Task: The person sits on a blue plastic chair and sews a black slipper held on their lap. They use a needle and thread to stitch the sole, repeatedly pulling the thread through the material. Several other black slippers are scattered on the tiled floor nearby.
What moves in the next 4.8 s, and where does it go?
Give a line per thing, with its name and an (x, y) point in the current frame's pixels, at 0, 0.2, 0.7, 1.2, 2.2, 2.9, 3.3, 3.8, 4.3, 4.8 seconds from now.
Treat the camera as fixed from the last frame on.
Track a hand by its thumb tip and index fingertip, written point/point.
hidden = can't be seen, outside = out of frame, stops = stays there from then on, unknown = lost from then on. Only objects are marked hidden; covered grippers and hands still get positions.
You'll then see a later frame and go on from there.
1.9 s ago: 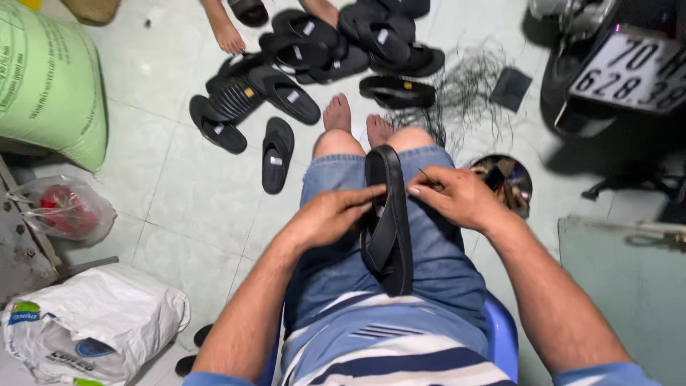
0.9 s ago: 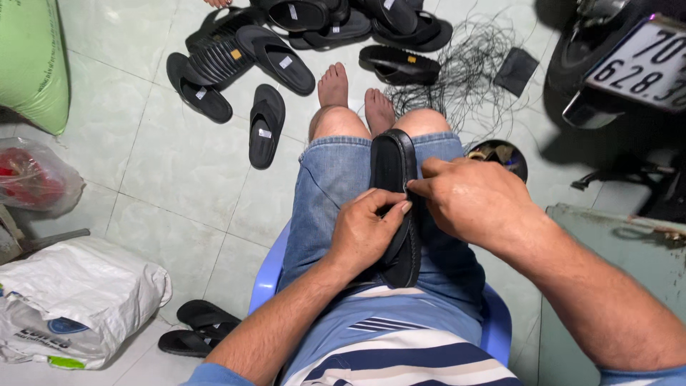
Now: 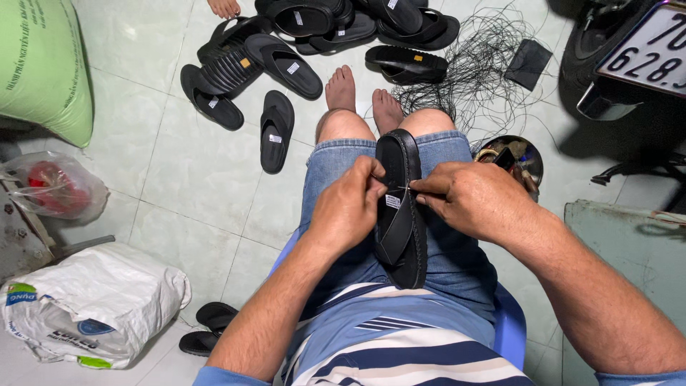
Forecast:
sewing awl with brass handle: (405, 189) (417, 186) (452, 179) (468, 164) (444, 175) hidden hidden (447, 178) (454, 175) (453, 175)
black sewing thread: hidden hidden (432, 182) (424, 179) (408, 173) (440, 186) hidden hidden hidden hidden
left hand: (384, 192)/(389, 176) (391, 206)/(412, 177) (419, 193)/(422, 182) (407, 180)/(409, 170) (399, 176)/(398, 170) (397, 214)/(399, 209) (379, 201)/(384, 191) (387, 207)/(389, 171) (387, 197)/(383, 190) (373, 177)/(393, 161)
right hand: (419, 197)/(412, 190) (426, 200)/(415, 191) (475, 192)/(443, 167) (436, 170)/(432, 163) (418, 184)/(413, 172) (506, 162)/(501, 162) (454, 189)/(441, 169) (418, 181)/(415, 175) stops

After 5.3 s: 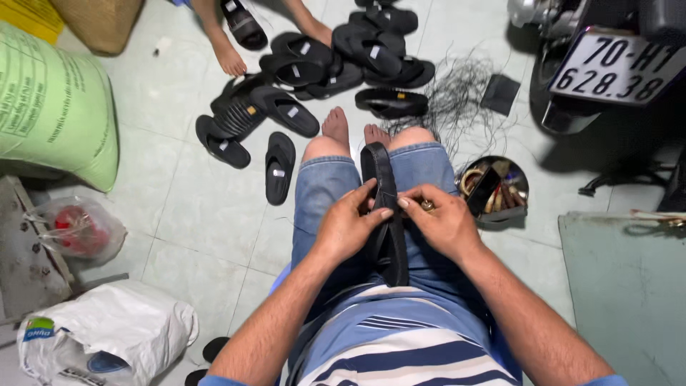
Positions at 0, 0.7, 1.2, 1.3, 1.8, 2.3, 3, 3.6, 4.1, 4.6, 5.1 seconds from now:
black flip-flop slipper: (386, 214) (384, 203) (378, 202) (378, 202) (381, 202) (386, 196) (384, 194) (385, 197) stops
sewing awl with brass handle: (427, 204) (444, 230) (487, 173) (470, 176) (386, 190) (388, 189) (391, 187) (443, 170) (446, 199) (425, 190) (425, 201)
black sewing thread: hidden (359, 193) (302, 210) (323, 199) (304, 206) (313, 205) (369, 192) (422, 180) (406, 188) (391, 187) hidden
left hand: (389, 210)/(377, 178) (381, 222)/(375, 181) (237, 190)/(222, 182) (300, 190)/(294, 174) (380, 200)/(379, 191) (393, 196)/(394, 189) (364, 201)/(370, 196) (368, 198)/(402, 174) (398, 194)/(399, 185) (386, 190)/(388, 183) (382, 207)/(386, 203)
right hand: (403, 199)/(402, 194) (418, 233)/(414, 229) (484, 197)/(488, 173) (450, 201)/(437, 181) (410, 200)/(394, 190) (415, 195)/(401, 188) (407, 199)/(398, 190) (454, 203)/(428, 184) (433, 204)/(417, 182) (401, 192)/(398, 188) (412, 209)/(410, 206)

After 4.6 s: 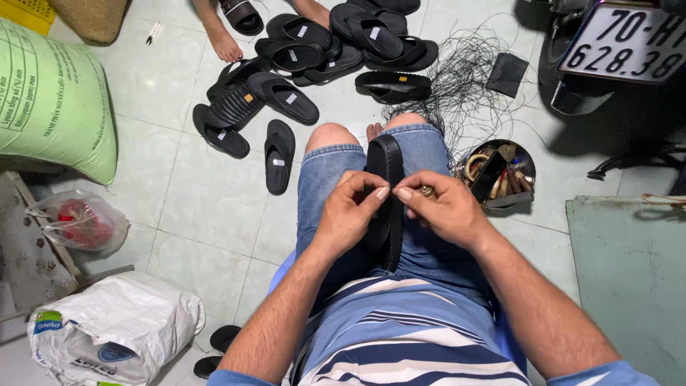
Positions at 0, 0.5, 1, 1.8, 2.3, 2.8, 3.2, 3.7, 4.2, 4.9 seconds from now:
sewing awl with brass handle: (427, 191) (428, 201) (430, 192) (434, 177) (432, 182) (406, 186) (388, 189) (392, 187) stops
black sewing thread: (391, 190) hidden hidden hidden (340, 184) (290, 197) (295, 197) (303, 197) (313, 197) hidden
left hand: (387, 193)/(388, 185) (383, 211)/(387, 206) (365, 205)/(372, 181) (372, 200)/(384, 183) (374, 220)/(373, 174) (171, 189)/(169, 190) (354, 204)/(365, 188) (389, 197)/(388, 190) (396, 193)/(395, 185) (375, 182)/(378, 169)
right hand: (402, 194)/(398, 190) (415, 210)/(413, 207) (534, 155)/(521, 133) (409, 183)/(408, 181) (406, 189)/(407, 186) (442, 183)/(424, 161) (414, 198)/(398, 191) (420, 193)/(401, 186) (414, 189)/(401, 182) (406, 195)/(399, 186)

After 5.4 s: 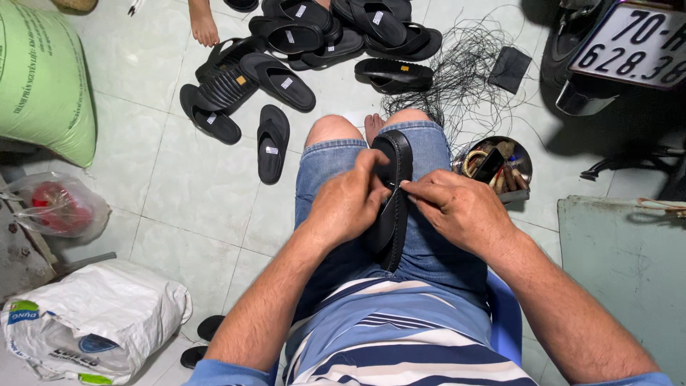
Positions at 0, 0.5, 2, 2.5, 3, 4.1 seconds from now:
sewing awl with brass handle: (397, 186) (410, 192) hidden (397, 188) (400, 184) hidden
left hand: (384, 193)/(385, 162) (375, 198)/(368, 181) (387, 204)/(406, 167) (382, 201)/(373, 181) (394, 199)/(384, 189) (391, 200)/(384, 178)
right hand: (415, 200)/(404, 188) (431, 201)/(413, 190) (418, 198)/(407, 186) stops

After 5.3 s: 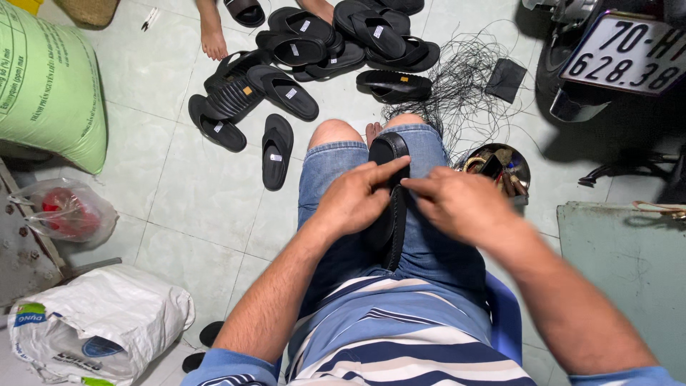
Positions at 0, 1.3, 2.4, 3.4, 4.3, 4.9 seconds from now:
sewing awl with brass handle: hidden (577, 130) (440, 189) (398, 179) stops
left hand: (383, 191)/(404, 160) (364, 187)/(371, 182) (382, 192)/(388, 175) (391, 195)/(386, 179) (376, 195)/(377, 191) (391, 191)/(395, 163)
right hand: (426, 195)/(413, 182) (585, 91)/(588, 99) (415, 190)/(410, 184) (422, 189)/(406, 181) (413, 191)/(404, 182) (414, 189)/(404, 178)

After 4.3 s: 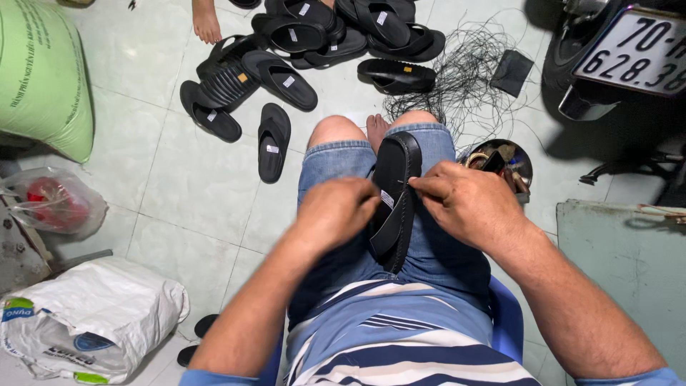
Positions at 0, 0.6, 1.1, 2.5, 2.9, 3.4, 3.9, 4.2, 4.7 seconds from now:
sewing awl with brass handle: (404, 182) (406, 181) (408, 181) (593, 130) (442, 179) (448, 186) (418, 180) (405, 182) (411, 178)
black sewing thread: hidden hidden hidden (435, 181) (397, 179) (355, 178) (317, 177) hidden hidden
left hand: (383, 201)/(384, 197) (399, 197)/(404, 168) (401, 189)/(413, 164) (378, 195)/(382, 197) (349, 177)/(369, 182) (399, 200)/(402, 169) (239, 158)/(236, 164) (394, 199)/(395, 180) (406, 186)/(408, 178)
right hand: (422, 197)/(412, 187) (423, 196)/(413, 184) (431, 198)/(417, 183) (570, 122)/(593, 99) (422, 182)/(417, 177) (426, 189)/(424, 182) (436, 194)/(424, 180) (432, 190)/(415, 181) (433, 189)/(420, 180)

